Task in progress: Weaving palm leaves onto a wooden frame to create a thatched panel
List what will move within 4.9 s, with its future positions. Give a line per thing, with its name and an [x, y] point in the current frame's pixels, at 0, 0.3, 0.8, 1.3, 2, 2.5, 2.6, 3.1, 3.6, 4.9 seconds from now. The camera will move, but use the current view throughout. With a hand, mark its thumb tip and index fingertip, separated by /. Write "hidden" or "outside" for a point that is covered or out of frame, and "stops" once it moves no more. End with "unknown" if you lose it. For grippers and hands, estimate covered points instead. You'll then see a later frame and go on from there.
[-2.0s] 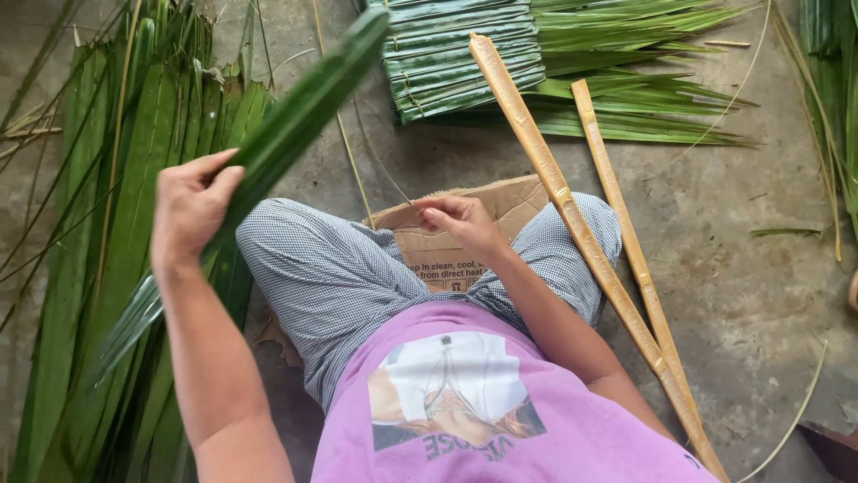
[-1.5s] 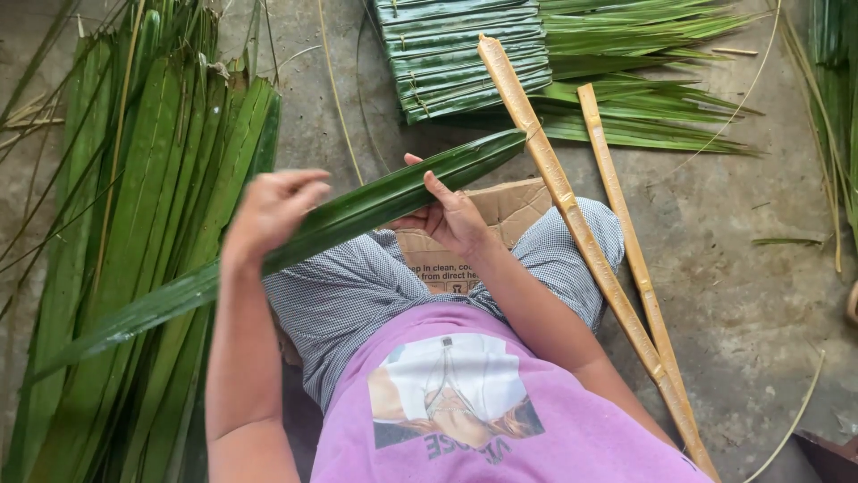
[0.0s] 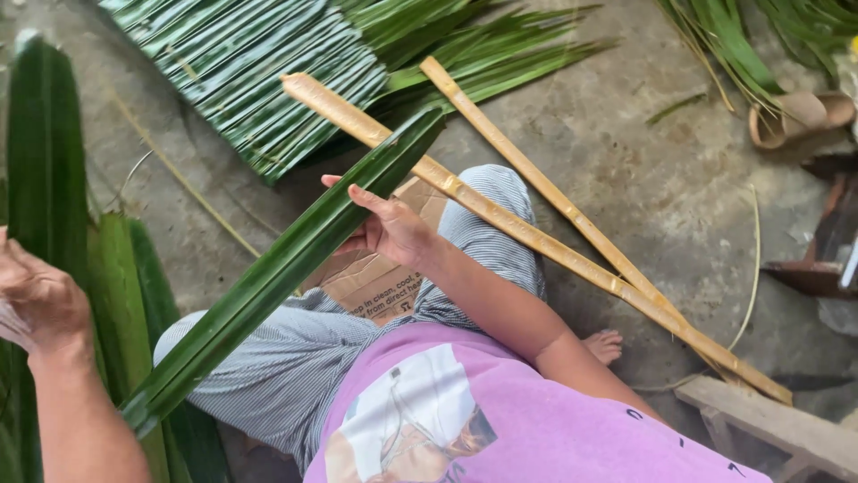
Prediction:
dark green palm leaf: [275, 272] [297, 239] [314, 219] [319, 208] [313, 212] [309, 212] [309, 214] [308, 212] [316, 209] [329, 206]
dark green palm leaf: [48, 228] [196, 179] [310, 173] [320, 160] [317, 166] [313, 164] [314, 163] [312, 167] [322, 165] [333, 161]
left hand: [7, 246]/[3, 233] [173, 145]/[182, 130] [299, 143]/[308, 131] [305, 142]/[312, 131] [304, 139]/[312, 129] [300, 139]/[307, 131] [304, 137]/[315, 131] [303, 138]/[313, 132] [310, 140]/[316, 133] [321, 142]/[325, 135]
right hand: [354, 189]/[326, 181] [362, 169]/[335, 160] [373, 150]/[357, 160] [378, 143]/[362, 150] [379, 142]/[365, 148] [381, 140]/[366, 148] [380, 137]/[370, 147] [377, 131]/[368, 141] [384, 135]/[374, 149] [386, 139]/[378, 150]

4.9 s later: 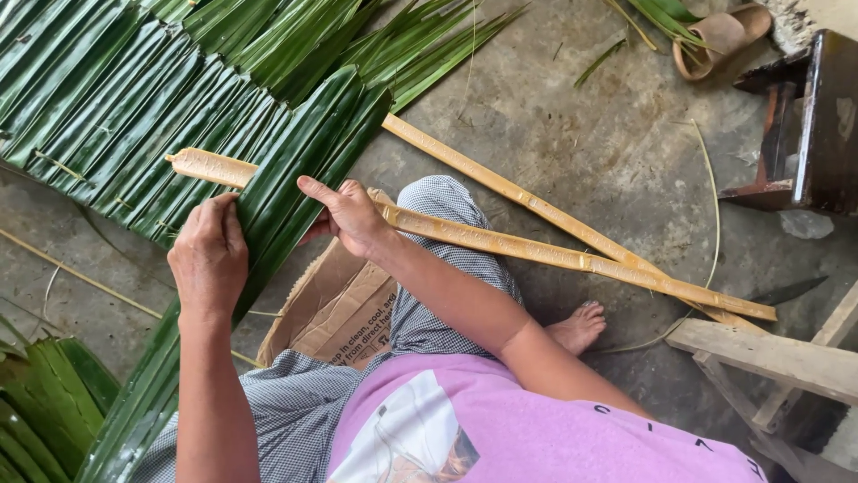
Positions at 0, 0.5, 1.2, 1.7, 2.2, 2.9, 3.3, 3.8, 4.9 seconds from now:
dark green palm leaf: [263, 268] [283, 227] [277, 217] [267, 248] [187, 395] [208, 393] [201, 387] [198, 384] [258, 233]
dark green palm leaf: [252, 221] [250, 204] [247, 186] [229, 226] [179, 346] [194, 342] [186, 340] [189, 334] [218, 200]
long wide bamboo slat: [476, 239] [476, 239] [476, 239] [476, 239] [476, 239] [476, 239] [476, 239] [512, 259] [504, 258]
left hand: [231, 207]/[234, 198] [261, 217]/[233, 178] [264, 228]/[242, 193] [255, 245]/[235, 215] [247, 256]/[231, 229] [263, 253]/[247, 224] [258, 253]/[242, 224] [279, 254]/[225, 217] [272, 247]/[218, 216]
right hand: [303, 182]/[298, 194] [310, 154]/[310, 169] [300, 142]/[301, 151] [298, 162]/[294, 172] [289, 183]/[289, 192] [301, 184]/[304, 194] [300, 183]/[302, 195] [290, 140]/[294, 139] [243, 130]/[261, 142]

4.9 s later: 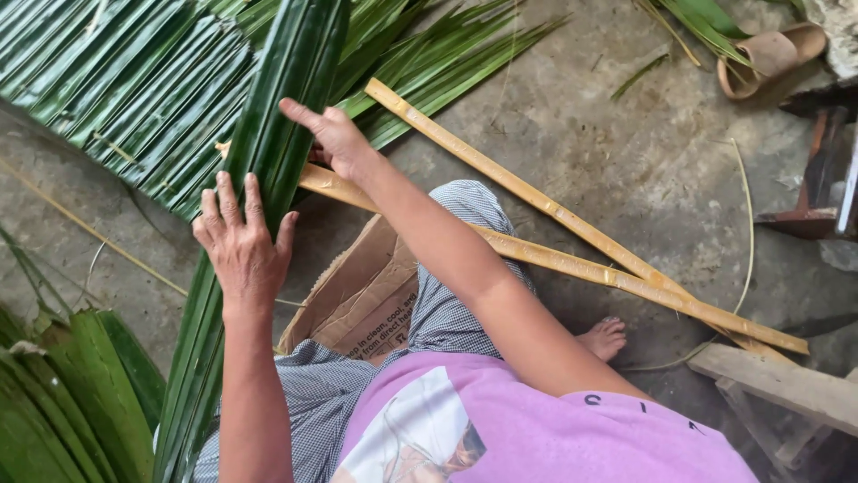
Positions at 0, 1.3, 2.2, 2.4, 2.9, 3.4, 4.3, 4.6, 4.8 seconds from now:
dark green palm leaf: [284, 199] [273, 198] [279, 193] [281, 194] [280, 198] [229, 320] [228, 329] [234, 319] [237, 316]
dark green palm leaf: [252, 164] [237, 182] [242, 177] [245, 177] [241, 188] [213, 260] [205, 278] [213, 275] [214, 277]
long wide bamboo slat: [516, 250] [529, 266] [531, 276] [533, 279] [539, 280] [542, 287] [557, 299] [332, 211] [330, 212]
left hand: [295, 212]/[250, 176] [290, 212]/[241, 176] [295, 210]/[249, 178] [296, 210]/[251, 178] [298, 212]/[249, 181] [247, 239]/[223, 227] [236, 252]/[216, 251] [235, 226]/[231, 239] [234, 198]/[232, 233]
right hand: [280, 102]/[295, 118] [273, 145]/[272, 143] [264, 149]/[274, 145] [259, 147]/[274, 148] [266, 148]/[277, 141] [264, 153]/[270, 158] [258, 161]/[261, 161] [248, 159]/[263, 156] [244, 163]/[262, 161]

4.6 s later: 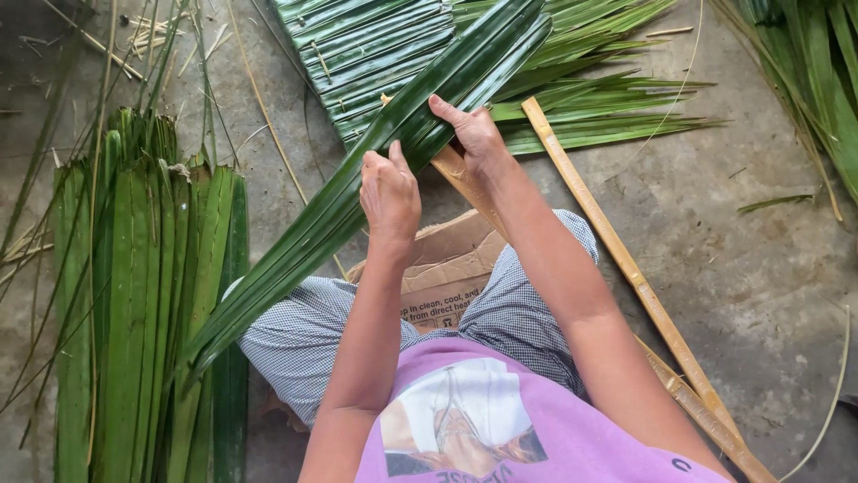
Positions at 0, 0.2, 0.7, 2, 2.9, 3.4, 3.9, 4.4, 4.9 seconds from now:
dark green palm leaf: [349, 223] [351, 221] [451, 114] [465, 119] [484, 102] [496, 100] [502, 89] [493, 93] [493, 97]
dark green palm leaf: [351, 178] [351, 181] [418, 108] [434, 102] [457, 92] [473, 84] [475, 78] [466, 82] [466, 86]
long wide bamboo slat: [459, 174] [455, 175] [465, 215] [528, 292] [508, 241] [512, 221] stops
thin pale binding strip: [272, 134] [272, 134] [272, 134] [272, 134] [272, 134] [272, 134] [250, 163] [229, 158] [230, 156]
left hand: [396, 145]/[380, 156] [411, 120]/[382, 151] [403, 128]/[400, 134] [391, 148]/[390, 145] [378, 140]/[407, 160] [319, 231]/[316, 229] [335, 243]/[328, 249] [321, 213]/[299, 202] [355, 217]/[333, 192]
right hand: [427, 96]/[434, 101] [422, 98]/[430, 105] [404, 125]/[414, 128] [421, 138]/[426, 144] [429, 125]/[440, 123] [451, 115]/[459, 113] [453, 113]/[460, 112] [446, 118]/[455, 115] [446, 120]/[454, 117]

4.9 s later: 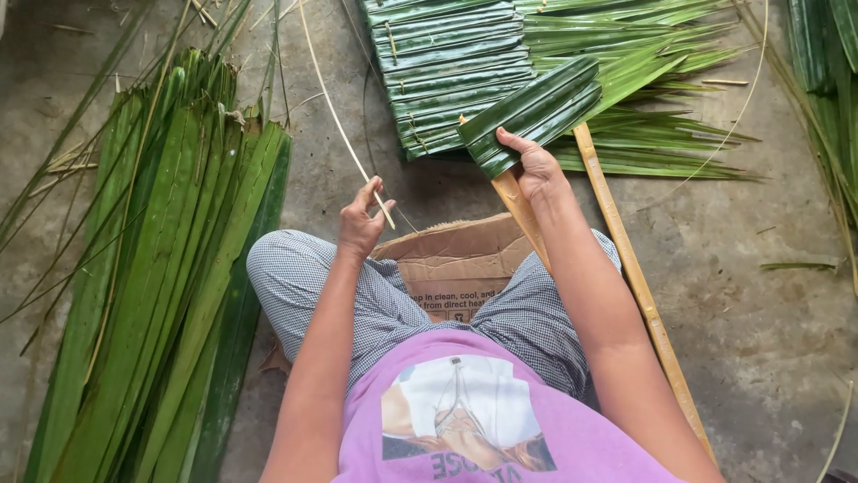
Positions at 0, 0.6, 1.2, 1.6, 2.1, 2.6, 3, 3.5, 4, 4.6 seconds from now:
dark green palm leaf: [550, 118] [547, 121] [547, 123] [546, 123] [533, 130] [536, 131] [536, 129] [534, 136] stops
dark green palm leaf: [526, 102] [524, 104] [521, 108] [520, 107] [511, 113] [511, 111] [512, 108] [511, 114] stops
long wide bamboo slat: [535, 239] [530, 236] [530, 238] [526, 237] [516, 236] [509, 235] [509, 236] [512, 250] stops
thin pale binding strip: [332, 114] [377, 82] [369, 97] [376, 85] [426, 43] [451, 34] [454, 33] [457, 48] [535, 37] [465, 21]
left hand: [391, 204]/[376, 175] [418, 183]/[424, 162] [425, 175]/[430, 176] [423, 161]/[428, 140] [437, 179]/[442, 158] [441, 185]/[449, 164] [445, 183]/[455, 166] [439, 175]/[445, 161] [450, 152]/[457, 130] [439, 149]/[441, 125]
right hand: [500, 131]/[506, 130] [500, 132]/[506, 133] [498, 132]/[503, 133] [493, 132]/[498, 134] [485, 138]/[490, 140] [480, 140]/[484, 143] [477, 141]/[483, 142] [478, 147]/[482, 150] stops

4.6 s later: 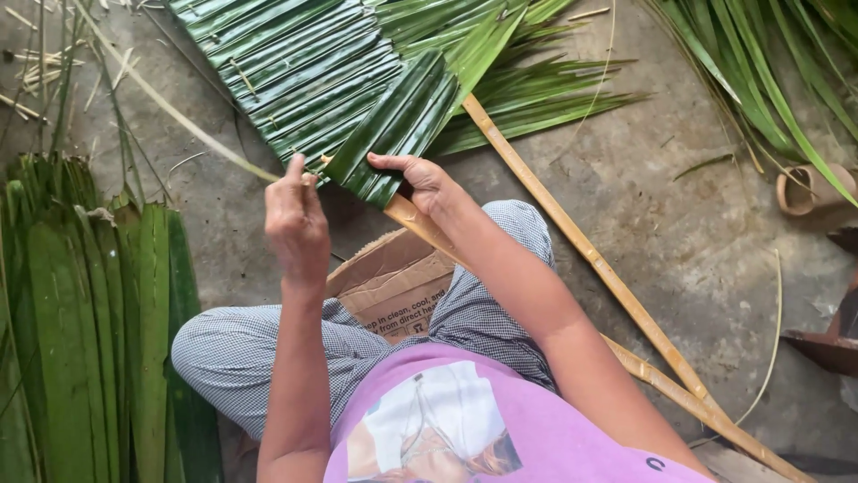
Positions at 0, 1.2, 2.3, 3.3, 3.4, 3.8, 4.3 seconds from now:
thin pale binding strip: [161, 102] [192, 116] [183, 132] [180, 134] [180, 137] [183, 129] [176, 128]
left hand: [311, 179]/[302, 155] [324, 178]/[328, 170] [336, 184]/[343, 186] [342, 187]/[354, 190] [341, 186]/[353, 189] [345, 187]/[352, 188] [342, 183]/[335, 166]

